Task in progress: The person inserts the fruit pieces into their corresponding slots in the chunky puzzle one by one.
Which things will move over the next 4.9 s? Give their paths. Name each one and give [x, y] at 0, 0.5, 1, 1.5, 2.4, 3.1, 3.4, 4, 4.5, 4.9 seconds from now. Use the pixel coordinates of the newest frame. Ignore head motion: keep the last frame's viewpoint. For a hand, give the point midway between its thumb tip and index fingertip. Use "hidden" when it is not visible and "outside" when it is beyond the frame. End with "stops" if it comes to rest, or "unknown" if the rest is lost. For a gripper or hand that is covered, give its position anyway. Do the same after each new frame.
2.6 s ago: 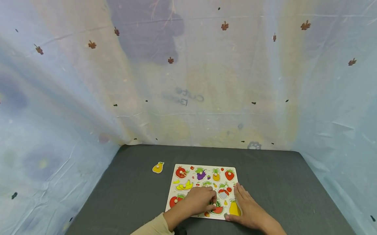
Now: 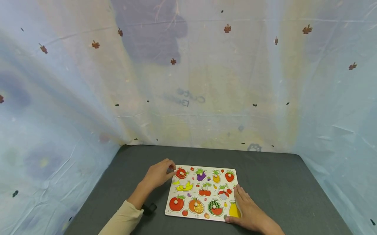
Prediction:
yellow pear puzzle piece: [159, 168] [159, 168] [159, 168] [159, 168] [159, 168] [164, 168] [169, 169] [182, 173] [193, 179] [202, 184]
left hand: [172, 174] [166, 170] [159, 168] [156, 169] [156, 169] [161, 169] [165, 170] [179, 174] [190, 180] [199, 185]

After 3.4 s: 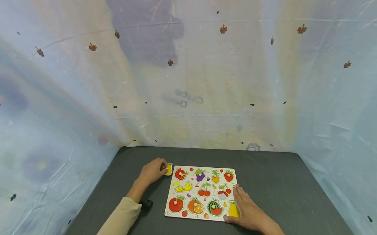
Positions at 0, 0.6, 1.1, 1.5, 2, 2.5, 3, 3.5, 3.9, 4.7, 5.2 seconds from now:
yellow pear puzzle piece: [168, 170] [181, 173] [192, 179] [201, 185] [211, 191] [220, 199] [226, 207] [232, 210] stops
left hand: [164, 171] [178, 175] [190, 181] [198, 186] [209, 192] [216, 200] [223, 206] [228, 210] [230, 211] [231, 212] unknown

